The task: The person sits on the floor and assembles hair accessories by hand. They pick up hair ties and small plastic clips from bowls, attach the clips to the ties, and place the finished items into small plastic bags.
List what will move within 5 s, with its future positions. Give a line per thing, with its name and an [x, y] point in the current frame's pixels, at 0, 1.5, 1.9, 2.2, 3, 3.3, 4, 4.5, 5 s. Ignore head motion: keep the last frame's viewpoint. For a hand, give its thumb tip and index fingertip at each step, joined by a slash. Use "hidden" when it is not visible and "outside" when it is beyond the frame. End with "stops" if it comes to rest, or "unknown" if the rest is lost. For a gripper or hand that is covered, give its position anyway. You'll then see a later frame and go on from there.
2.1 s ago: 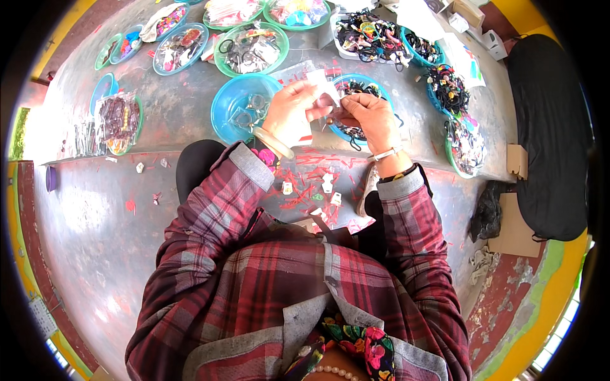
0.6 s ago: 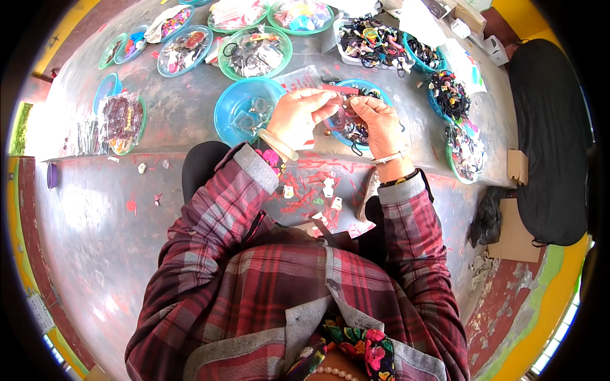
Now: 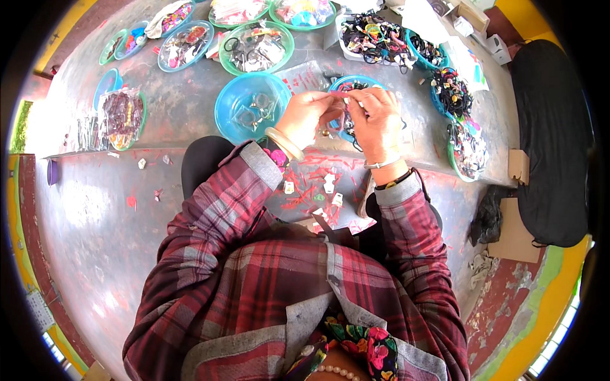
small clear bag with pink beaded hair tie: [334, 114] hidden hidden hidden [337, 115] [337, 114] [302, 91] [310, 99] [334, 109]
left hand: [332, 98]/[341, 96] [334, 118]/[343, 113] [333, 118]/[343, 113] [334, 118]/[344, 113] [333, 112]/[341, 107] [330, 110]/[339, 105] [287, 73]/[299, 73] [298, 77]/[310, 79] [321, 91]/[335, 93]
right hand: [353, 101]/[352, 94] [343, 116]/[346, 115] [343, 116]/[346, 115] [344, 115]/[347, 114] [345, 112]/[348, 108] [350, 110]/[353, 108] [336, 136]/[335, 131] [341, 127]/[332, 131] [353, 104]/[354, 100]

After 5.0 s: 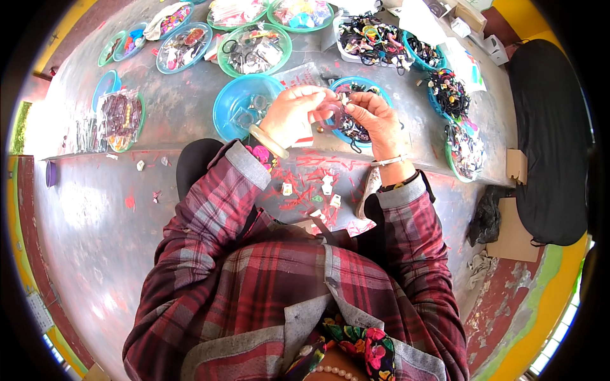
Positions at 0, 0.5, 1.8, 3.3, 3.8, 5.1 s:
small clear bag with pink beaded hair tie: [332, 110] [334, 117] [336, 122] [323, 187] [317, 213] [323, 212]
left hand: [319, 92]/[332, 94] [332, 106]/[337, 107] [328, 103]/[333, 108] [319, 178]/[326, 176] [294, 213]/[303, 207] [311, 205]/[317, 205]
right hand: [350, 105]/[351, 101] [349, 107]/[348, 107] [353, 110]/[347, 101] [343, 179]/[347, 181] [327, 208]/[327, 208] [343, 206]/[341, 206]

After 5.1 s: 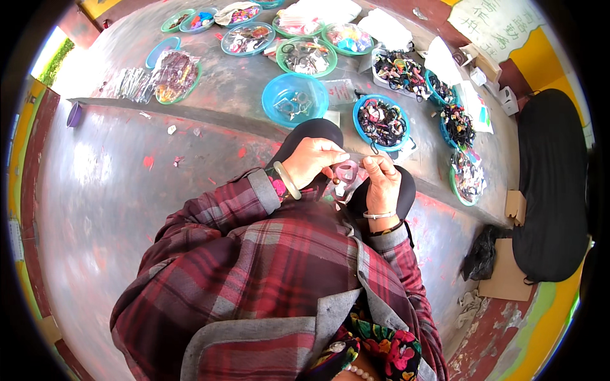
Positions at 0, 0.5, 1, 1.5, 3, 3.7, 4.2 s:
small clear bag with pink beaded hair tie: [347, 171] [327, 131] [290, 99] stops
white stack of plastic bags with red stripe: [332, 118] [332, 118] [332, 118] [332, 118] [338, 114] [358, 103] [377, 157]
left hand: [343, 154]/[346, 158] [315, 117]/[322, 120] [269, 95]/[269, 95] [309, 143]/[307, 146] [329, 132]/[316, 124] [341, 130]/[343, 123] [359, 168]/[362, 167]
right hand: [367, 159]/[365, 161] [388, 153]/[380, 152] [368, 150]/[360, 152] [364, 160]/[356, 164] [360, 168]/[353, 172] [369, 163]/[363, 161] [371, 158]/[372, 157]

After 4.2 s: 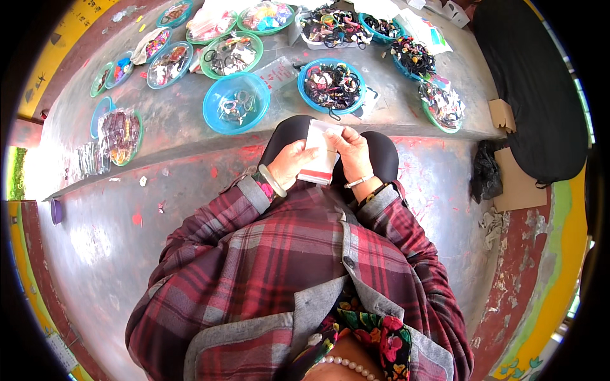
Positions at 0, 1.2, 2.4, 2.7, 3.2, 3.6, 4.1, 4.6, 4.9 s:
white stack of plastic bags with red stripe: [319, 152] [312, 155] [315, 158] [314, 160] [313, 161] [315, 162] [315, 162] [316, 162] [311, 164]
left hand: [320, 150]/[324, 146] [315, 149]/[321, 150] [317, 156]/[320, 157] [318, 155]/[322, 157] [315, 151]/[322, 153] [320, 157]/[321, 159] [319, 154]/[325, 154] [321, 171]/[328, 153] [317, 172]/[324, 156]
right hand: [329, 134]/[330, 132] [324, 144]/[323, 128] [327, 142]/[332, 137] [330, 143]/[331, 139] [326, 150]/[322, 140] [326, 147]/[329, 144] [325, 145]/[326, 140] [333, 136]/[331, 133] [339, 128]/[337, 125]

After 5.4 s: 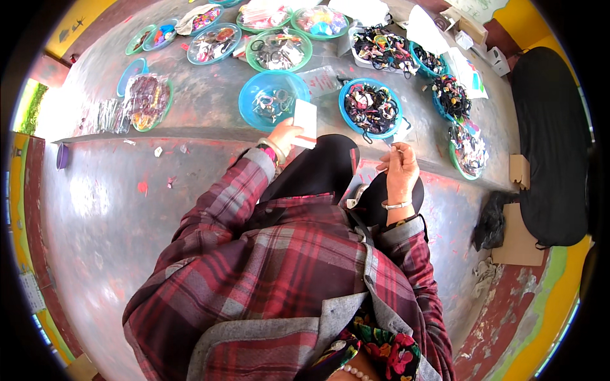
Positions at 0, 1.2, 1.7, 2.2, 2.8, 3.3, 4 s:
white stack of plastic bags with red stripe: [304, 124] [326, 117] stops
empty clear bag with red strip: [378, 157] [363, 155] [350, 150] [356, 150] stops
left hand: [305, 129]/[309, 122] [352, 157]/[356, 165] [341, 143]/[347, 157] [347, 151]/[349, 153] [347, 157]/[345, 159] stops
right hand: [394, 150]/[392, 146] [390, 145]/[387, 143] [363, 161]/[362, 151] [367, 154]/[365, 151] [358, 161]/[357, 161] [359, 161]/[361, 159] [358, 161]/[363, 159]

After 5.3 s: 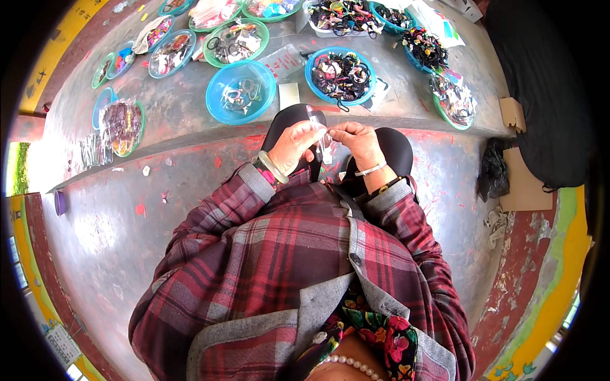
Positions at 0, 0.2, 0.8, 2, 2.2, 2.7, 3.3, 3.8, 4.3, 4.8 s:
empty clear bag with red strip: [321, 130] [322, 126] [322, 121] [316, 136] [320, 138] [323, 141] [318, 140] [310, 130] [290, 120] [285, 117]
left hand: [318, 131]/[326, 130] [319, 132]/[326, 130] [316, 130]/[320, 130] [307, 130]/[313, 131] [310, 133]/[319, 132] [316, 135]/[328, 132] [309, 136]/[321, 129] [307, 135]/[312, 117] [285, 118]/[293, 114] [275, 118]/[281, 114]
right hand: [331, 133]/[330, 130] [332, 131]/[332, 130] [335, 130]/[336, 126] [334, 136]/[329, 133] [337, 140]/[326, 137] [334, 146]/[322, 144] [335, 142]/[323, 142] [327, 140]/[320, 133] [311, 128]/[303, 119] [337, 99]/[339, 93]

